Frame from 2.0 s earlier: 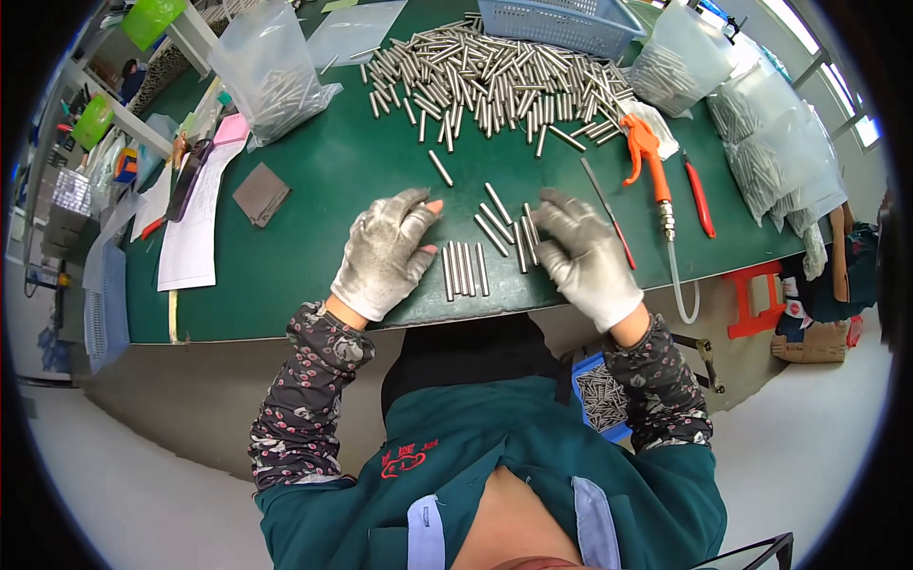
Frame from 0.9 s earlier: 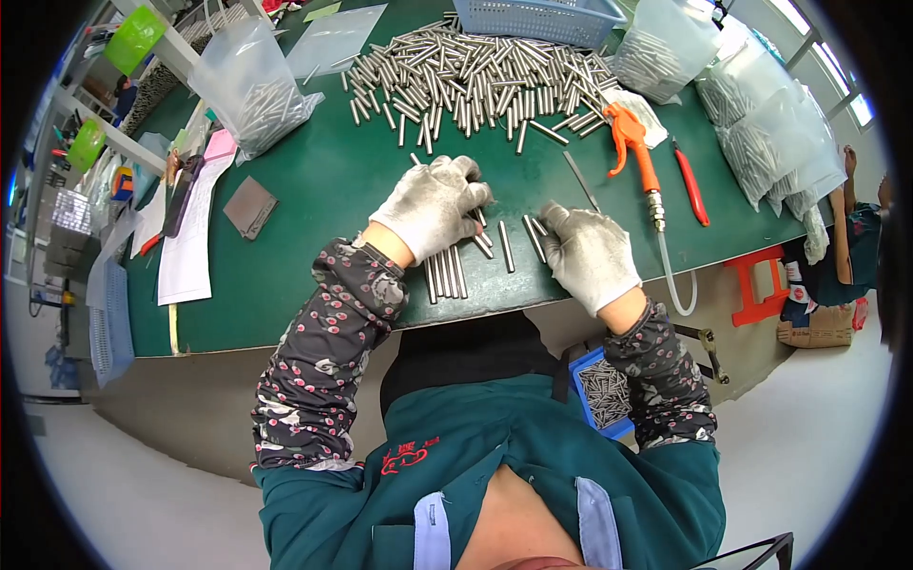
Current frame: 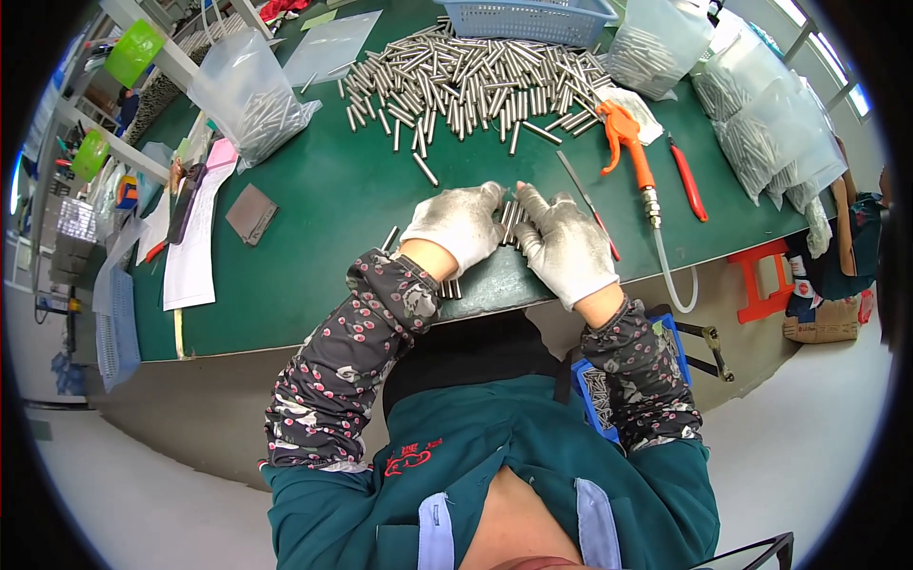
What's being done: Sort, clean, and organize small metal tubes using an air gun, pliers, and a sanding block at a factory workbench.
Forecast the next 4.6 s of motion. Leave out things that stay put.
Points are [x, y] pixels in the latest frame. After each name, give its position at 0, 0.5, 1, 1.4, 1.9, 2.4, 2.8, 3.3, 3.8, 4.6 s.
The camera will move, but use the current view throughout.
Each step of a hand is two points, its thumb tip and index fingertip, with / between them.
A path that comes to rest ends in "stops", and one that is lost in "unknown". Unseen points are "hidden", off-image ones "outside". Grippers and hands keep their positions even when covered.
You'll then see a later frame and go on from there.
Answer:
row of small metal tubes: [451, 288] [451, 288] [451, 288] [451, 274] [457, 270] [458, 273] stops
small metal tube: [425, 168] [425, 168] [425, 168] [425, 168] [425, 168] [427, 172] [417, 198] [381, 244] hidden hidden
left hand: [500, 228]/[489, 206] [478, 213]/[488, 203] [425, 281]/[411, 211] [416, 287]/[397, 227] [366, 273]/[381, 266] [412, 196]/[422, 175] [409, 201]/[414, 191] [387, 253]/[385, 225] [447, 301]/[423, 228] [440, 161]/[431, 116]
right hand: [520, 228]/[527, 199] [518, 240]/[523, 196] [492, 275]/[487, 207] [476, 294]/[468, 232] [498, 288]/[481, 238] [512, 149]/[541, 136] [523, 187]/[530, 183] [509, 194]/[512, 175] [499, 294]/[498, 221] [468, 154]/[466, 117]

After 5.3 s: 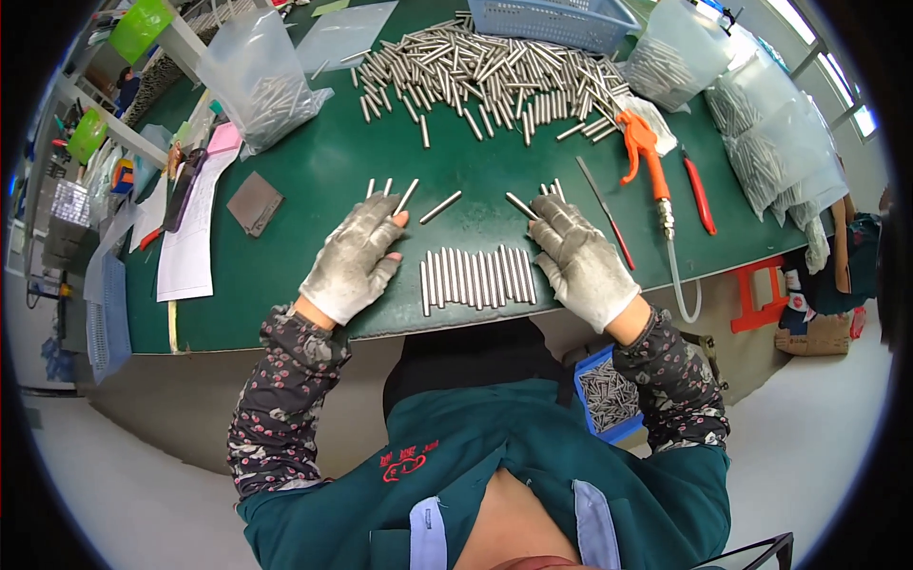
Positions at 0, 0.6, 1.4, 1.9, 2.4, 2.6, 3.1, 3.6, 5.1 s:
row of small metal tubes: [478, 278] [495, 277] [494, 266] [499, 268] [507, 281] [493, 279] stops
left hand: [397, 256]/[404, 215] [487, 289]/[480, 217] [535, 288]/[522, 219] [539, 306]/[523, 226] [527, 251]/[544, 238] [533, 243]/[547, 243] [522, 253]/[534, 255] [555, 264]/[533, 253] [386, 232]/[378, 215]
right hand: [544, 260]/[533, 226] [576, 256]/[569, 220] [574, 238]/[548, 215] [582, 265]/[566, 235] [598, 280]/[580, 266] [600, 278]/[583, 266] [594, 276]/[591, 264] [583, 253]/[578, 229] [521, 247]/[508, 229]

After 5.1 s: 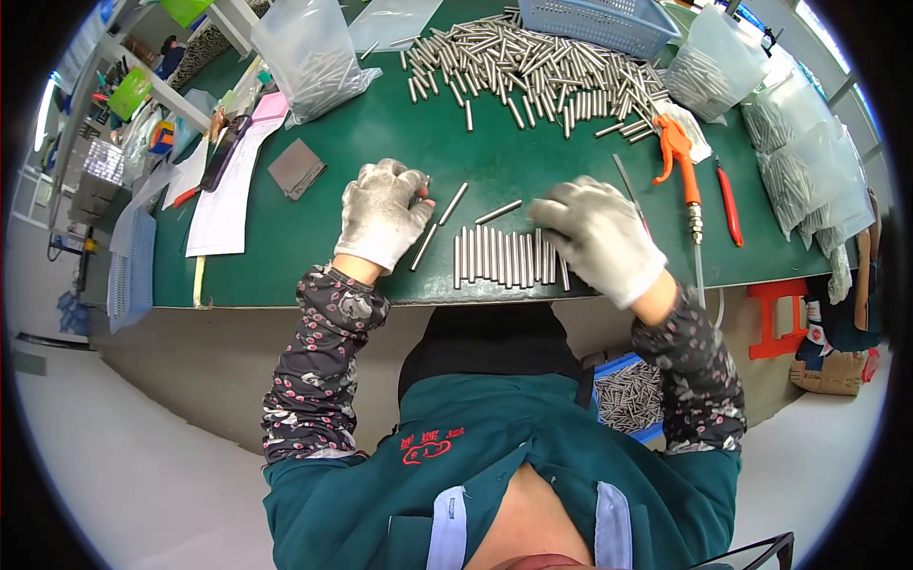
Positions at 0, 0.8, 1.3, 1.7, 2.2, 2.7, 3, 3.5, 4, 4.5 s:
row of small metal tubes: [506, 256] [506, 256] [506, 256] [506, 256] [520, 258] [516, 259] [517, 258] [515, 260] [521, 265] [528, 260]
left hand: [425, 207]/[419, 190] [413, 176]/[411, 154] [433, 248]/[420, 219] [431, 264]/[416, 253] [451, 301]/[448, 222] [430, 203]/[400, 185] [415, 248]/[403, 233] [491, 309]/[494, 222] [507, 299]/[515, 232] [539, 297]/[539, 222]
right hand: [556, 234]/[544, 215] [498, 194]/[489, 187] [602, 203]/[604, 201] [624, 256]/[628, 239] [597, 289]/[596, 229] [597, 278]/[602, 230] [595, 286]/[604, 231] [539, 313]/[544, 226] [525, 302]/[536, 227] [642, 273]/[654, 233]

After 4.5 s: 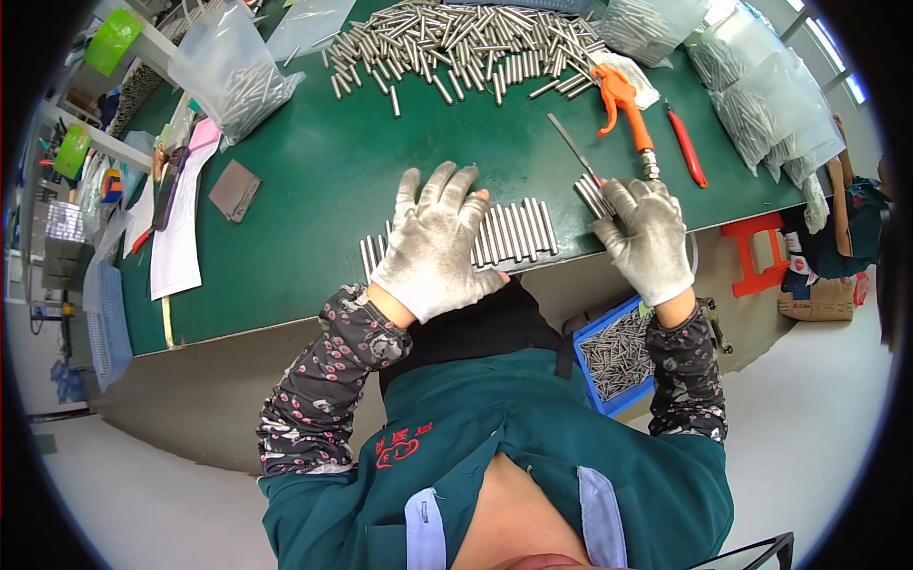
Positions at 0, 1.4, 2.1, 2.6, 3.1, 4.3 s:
orange air gun: [625, 103] [625, 103] [625, 103] [633, 108] [617, 82] [637, 103]
row of small metal tubes: [478, 238] [475, 241] [488, 237] [497, 241] [494, 241] [505, 237]
left hand: [495, 274]/[481, 197] [405, 230]/[374, 180] [440, 287]/[430, 218] [439, 293]/[422, 216] [441, 294]/[420, 218] [548, 153]/[529, 88]
right hand: [601, 231]/[607, 188] [594, 210]/[597, 195] [538, 259]/[546, 187] [633, 168]/[617, 152] [593, 110]/[582, 102] [594, 141]/[590, 138]

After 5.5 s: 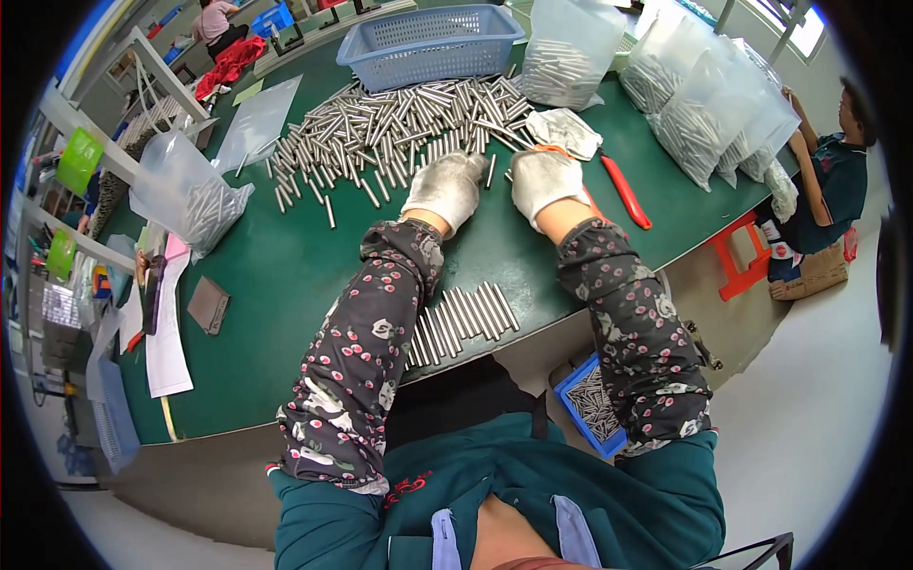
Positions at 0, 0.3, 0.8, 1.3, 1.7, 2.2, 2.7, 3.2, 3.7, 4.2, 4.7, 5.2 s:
orange air gun: [556, 154] [556, 154] [556, 154] [539, 186] [536, 181] [520, 179] [631, 135] [659, 145] [668, 169] [618, 136] stops
left hand: [468, 179]/[477, 165] [466, 195]/[480, 185] [472, 230]/[491, 219] [481, 244]/[495, 239] [499, 264]/[521, 244] [489, 258]/[495, 232] [486, 266]/[489, 232] [488, 264]/[490, 234] [487, 270]/[489, 241] [477, 266]/[484, 238] [484, 261]/[491, 243] [513, 276]/[537, 277]
right hand: [523, 183]/[524, 183] [514, 187]/[514, 185] [517, 265]/[519, 255] [574, 221]/[557, 207] [555, 242]/[558, 229] [575, 247]/[580, 215] [658, 213]/[661, 191] [692, 207]/[694, 194] [687, 219]/[688, 214] [637, 206]/[652, 183] [547, 246]/[530, 227] [550, 269]/[538, 254]

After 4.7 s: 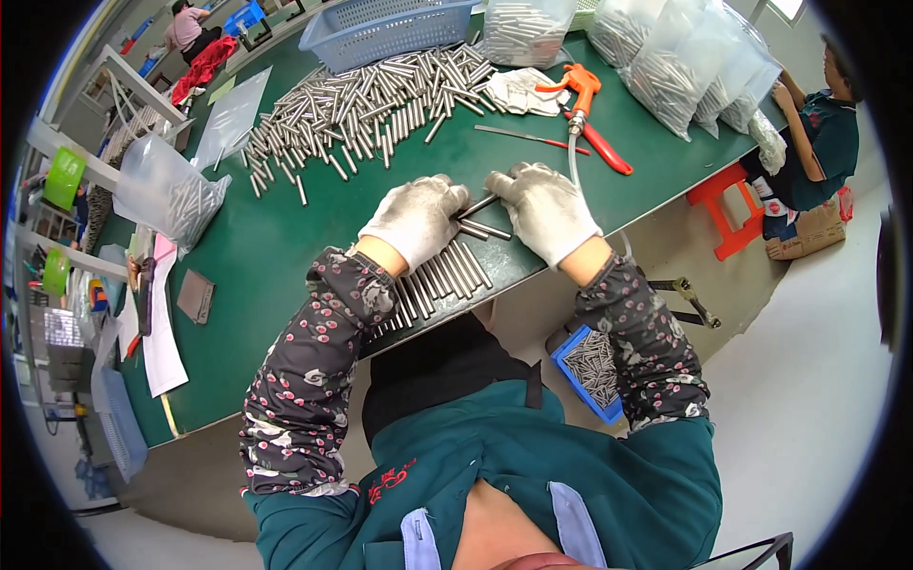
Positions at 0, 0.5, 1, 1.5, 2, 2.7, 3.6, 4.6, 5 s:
row of small metal tubes: [428, 285] [428, 285] [417, 294] [401, 305] [395, 302] [408, 296] [391, 300] stops
left hand: [455, 226]/[462, 207] [485, 237]/[510, 236] [458, 332]/[433, 238] [480, 303]/[462, 214] [473, 349]/[459, 277] [506, 359]/[497, 283] [453, 377]/[434, 327] [402, 356]/[353, 280] [401, 313]/[377, 257]
right hand: [518, 204]/[499, 187] [523, 227]/[509, 213] [519, 288]/[500, 227] [494, 301]/[477, 230] [515, 318]/[506, 260] [533, 317]/[527, 267] [539, 319]/[532, 274] [553, 288]/[544, 244] [484, 340]/[460, 307]

